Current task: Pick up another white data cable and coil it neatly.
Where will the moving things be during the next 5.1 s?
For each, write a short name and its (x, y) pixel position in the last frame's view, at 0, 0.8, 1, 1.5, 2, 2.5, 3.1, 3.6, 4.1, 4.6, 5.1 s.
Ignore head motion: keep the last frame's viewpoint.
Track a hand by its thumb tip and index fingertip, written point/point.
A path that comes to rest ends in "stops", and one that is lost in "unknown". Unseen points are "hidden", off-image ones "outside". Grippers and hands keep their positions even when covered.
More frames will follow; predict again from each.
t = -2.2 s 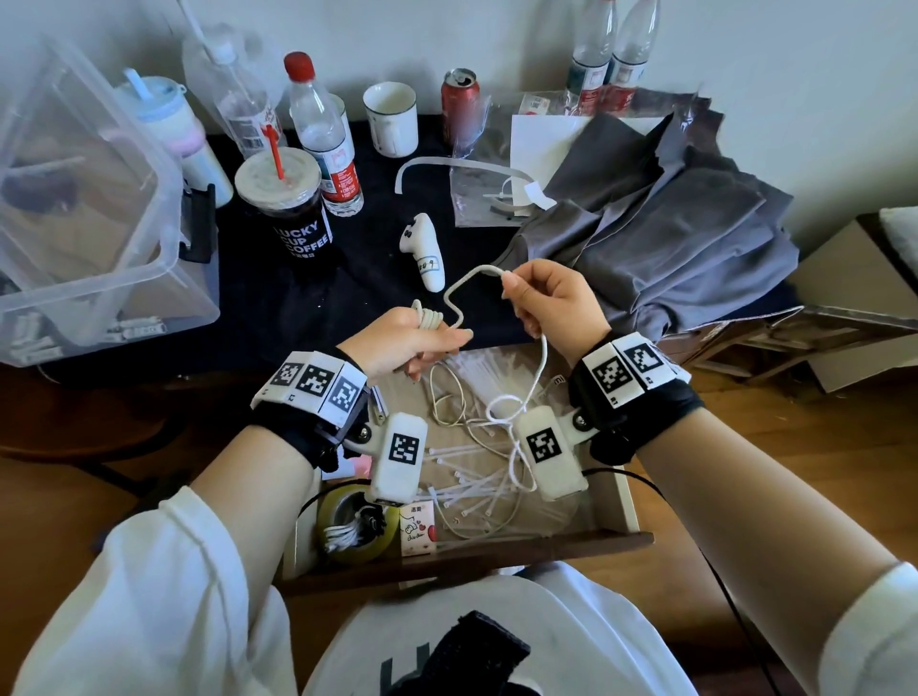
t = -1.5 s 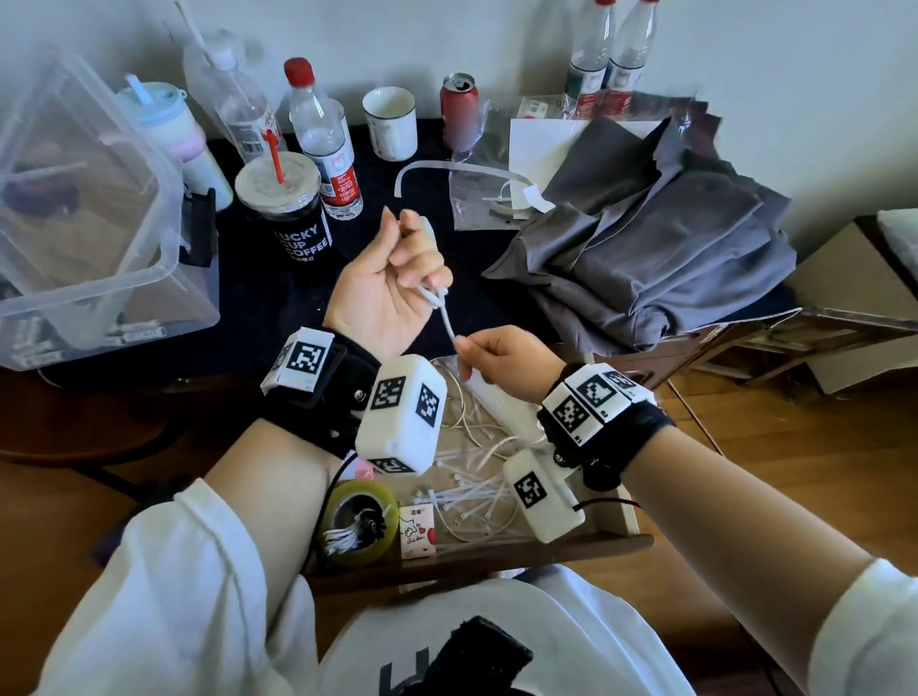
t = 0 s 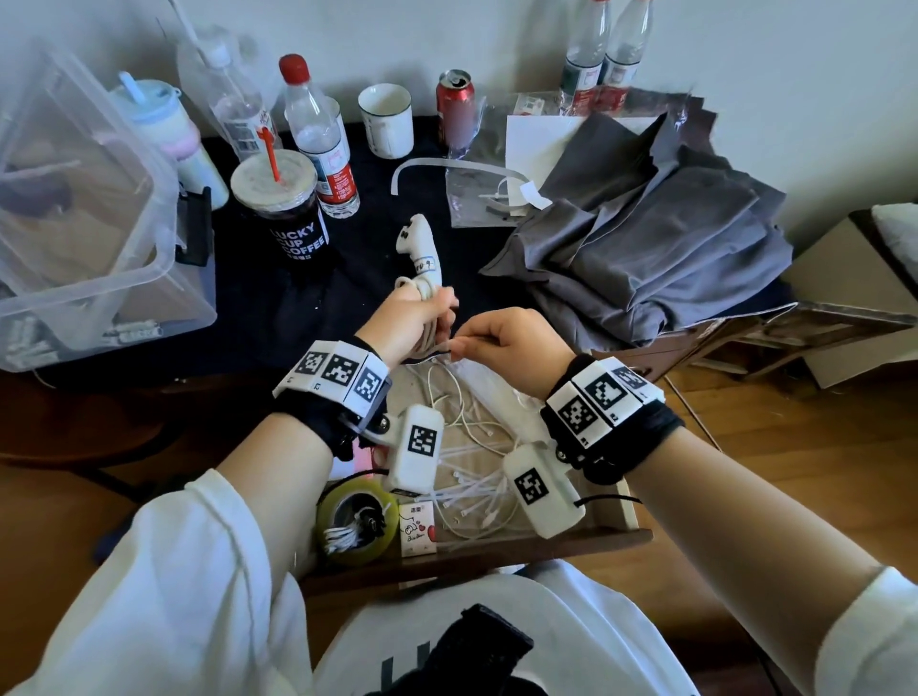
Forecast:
white data cable: (426, 313) (435, 280) (433, 294) (439, 354) (439, 281) (441, 360) (432, 297) (439, 323) (443, 333) (476, 327) (466, 337)
left hand: (446, 291)/(453, 307) (423, 217)/(441, 231) (432, 248)/(438, 261) (455, 291)/(457, 371) (437, 219)/(467, 219) (470, 298)/(476, 352) (419, 232)/(467, 255) (454, 276)/(476, 289) (463, 280)/(468, 346) (477, 304)/(471, 345) (488, 304)/(487, 348)
right hand: (447, 342)/(450, 356) (455, 333)/(445, 350) (447, 348)/(445, 364) (468, 309)/(472, 332) (456, 332)/(445, 352) (450, 342)/(456, 346) (475, 331)/(460, 345) (443, 354)/(444, 362) (471, 310)/(487, 312) (461, 318)/(453, 344) (480, 323)/(469, 355)

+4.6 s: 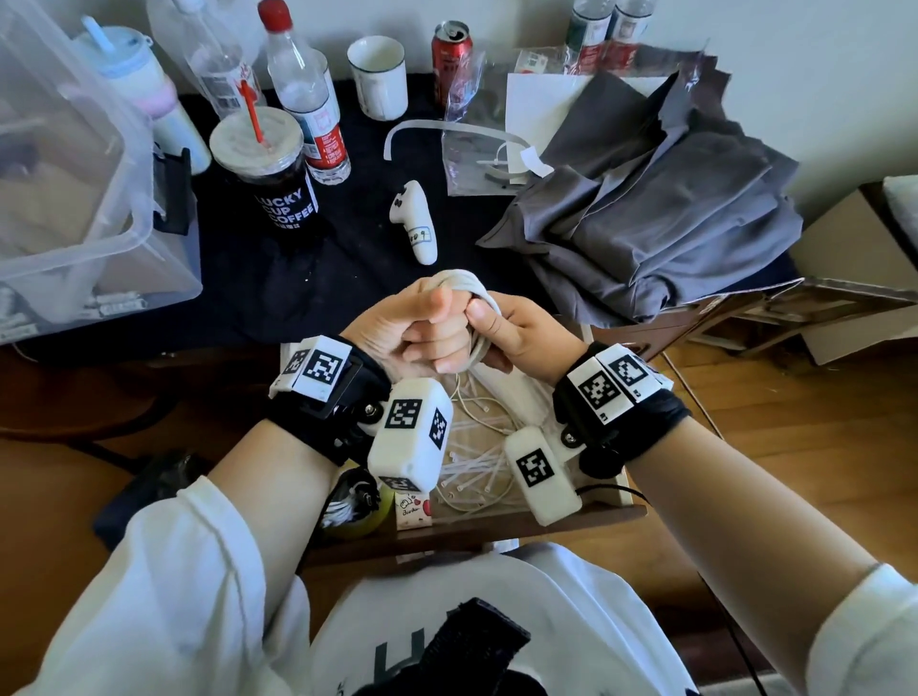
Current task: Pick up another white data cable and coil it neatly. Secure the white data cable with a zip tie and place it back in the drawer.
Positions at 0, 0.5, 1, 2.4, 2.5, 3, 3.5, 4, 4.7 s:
white data cable: (472, 301) (462, 312) (467, 341) (471, 380) (451, 392) (400, 445) (394, 454) (396, 444) (431, 361)
left hand: (474, 277)/(467, 322) (486, 277)/(484, 324) (476, 312)/(495, 318) (496, 426)/(487, 411) (476, 426)/(466, 423) (431, 457)/(420, 468) (423, 465)/(417, 473) (425, 456)/(419, 464) (461, 372)/(450, 383)
right hand: (456, 292)/(448, 320) (477, 297)/(465, 331) (465, 309)/(467, 368) (470, 393)/(464, 372) (488, 397)/(484, 368) (565, 446)/(555, 439) (539, 472)/(539, 480) (542, 511)/(535, 510) (470, 410)/(458, 407)

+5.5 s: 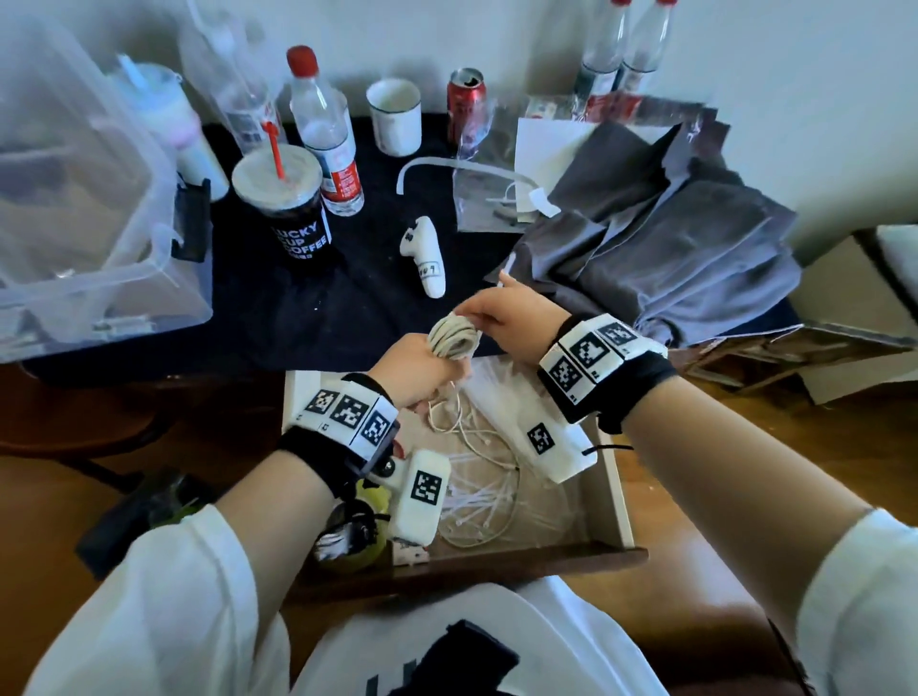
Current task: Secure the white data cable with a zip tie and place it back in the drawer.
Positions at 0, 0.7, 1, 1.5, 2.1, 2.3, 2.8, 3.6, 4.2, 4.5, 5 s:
white data cable: (453, 339) (437, 297) (459, 300) (439, 304) (434, 302) (441, 301) (470, 298) (460, 305) (467, 298) stops
white zip tie: (506, 267) (482, 254) (415, 292) (402, 298) (478, 302) (479, 281) (473, 268) (500, 272) (451, 305) stops
left hand: (464, 370)/(454, 372) (475, 317)/(467, 325) (498, 325)/(471, 335) (479, 304)/(487, 316) (462, 325)/(467, 324) (465, 329)/(459, 331) (476, 324)/(491, 343) (503, 332)/(499, 333) (487, 335)/(483, 330) stops
right hand: (472, 314)/(454, 316) (500, 266)/(504, 277) (482, 324)/(473, 321) (475, 339)/(481, 328) (500, 283)/(491, 307) (484, 290)/(482, 318) (441, 310)/(445, 296) (469, 277)/(459, 283) (473, 294)/(485, 283) stops

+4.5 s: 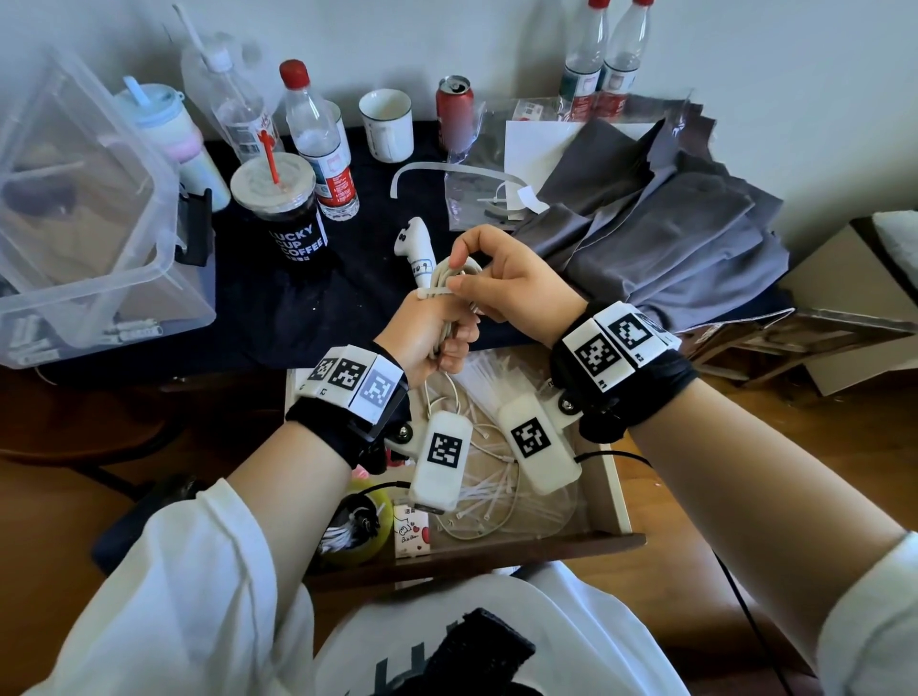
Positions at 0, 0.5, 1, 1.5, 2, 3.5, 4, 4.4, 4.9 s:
white data cable: (449, 284) (448, 283) (455, 277) (458, 277) (460, 277) (421, 275) (433, 300) (442, 288) (455, 284)
white zip tie: (435, 291) (434, 291) (435, 292) (442, 291) (443, 291) (466, 307) (463, 298) (464, 278) (466, 301)
left hand: (468, 324)/(467, 314) (467, 321)/(469, 312) (463, 314)/(465, 314) (469, 324)/(478, 319) (463, 308)/(471, 316) (451, 299)/(451, 295) (467, 278)/(477, 303) (478, 264)/(476, 291) (486, 286)/(484, 303)
right hand: (455, 282)/(461, 268) (454, 279)/(460, 265) (454, 283)/(457, 272) (469, 282)/(468, 266) (450, 284)/(458, 274) (460, 277)/(466, 303) (464, 285)/(490, 324) (468, 260)/(488, 304) (473, 307)/(474, 332)

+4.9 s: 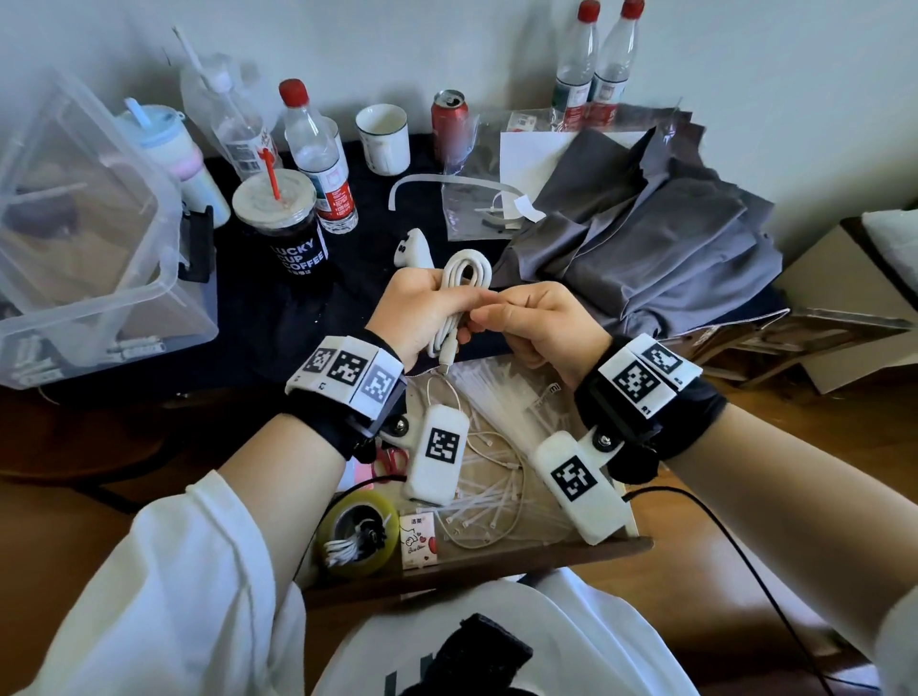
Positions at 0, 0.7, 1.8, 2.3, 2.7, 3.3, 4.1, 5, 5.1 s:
white data cable: (459, 294) (450, 309) (460, 296) (475, 301) (480, 301) (470, 309) (469, 355) (364, 452) (362, 451)
white zip tie: (470, 310) (480, 311) (487, 319) (503, 322) (506, 324) (491, 337) (450, 338) hidden hidden
left hand: (489, 295)/(488, 312) (445, 299)/(471, 305) (452, 300)/(466, 301) (468, 306)/(481, 316) (478, 313)/(478, 327) (471, 344)/(473, 336) (470, 384)/(470, 366) (363, 468)/(365, 462) (354, 471)/(360, 460)
right hand: (478, 317)/(480, 341) (491, 310)/(491, 306) (481, 297)/(497, 303) (505, 303)/(520, 302) (500, 311)/(520, 310) (477, 319)/(489, 320) (419, 316)/(429, 317) (472, 481)/(466, 472) (489, 478)/(483, 469)

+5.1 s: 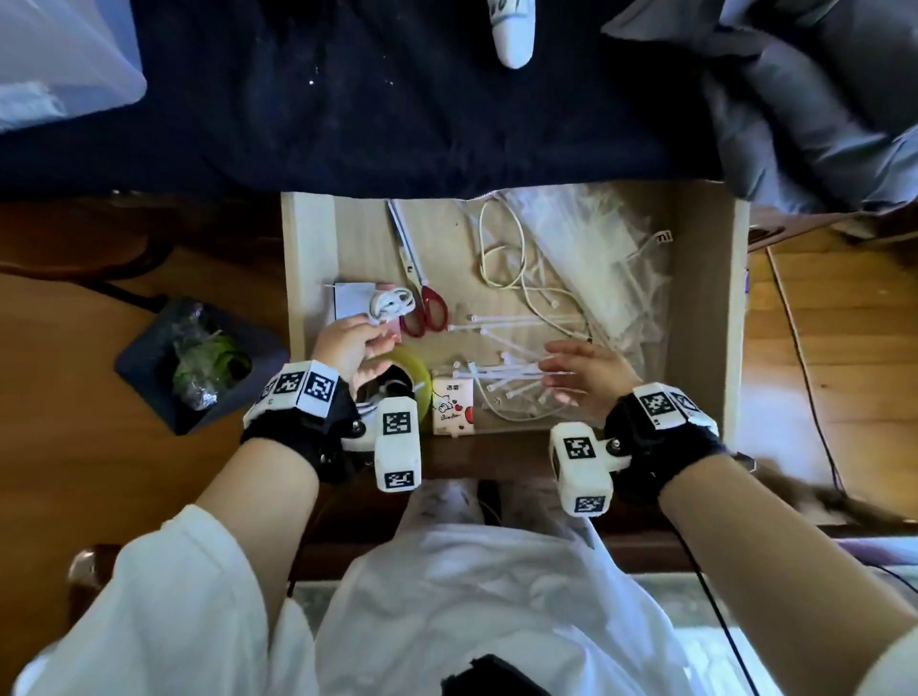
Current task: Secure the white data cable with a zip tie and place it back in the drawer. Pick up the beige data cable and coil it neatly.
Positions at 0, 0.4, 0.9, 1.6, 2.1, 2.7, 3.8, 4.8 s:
white data cable: (389, 306) (434, 349) (440, 357) (447, 369) (447, 369) (447, 369) (447, 369) hidden
beige data cable: (522, 284) (522, 284) (522, 284) (525, 284) (674, 194) (743, 26) (653, 83) (637, 12)
left hand: (377, 328)/(385, 317) (415, 354)/(426, 351) (517, 306)/(514, 273) (539, 298)/(546, 297) (672, 250)/(706, 229) (719, 19)/(713, 9) (506, 71)/(502, 100) (565, 24)/outside
right hand: (555, 358)/(549, 347) (625, 365)/(618, 355) (588, 345)/(586, 333) (654, 293)/(653, 279) (728, 153)/(764, 114) outside outside (778, 13)/(804, 78)

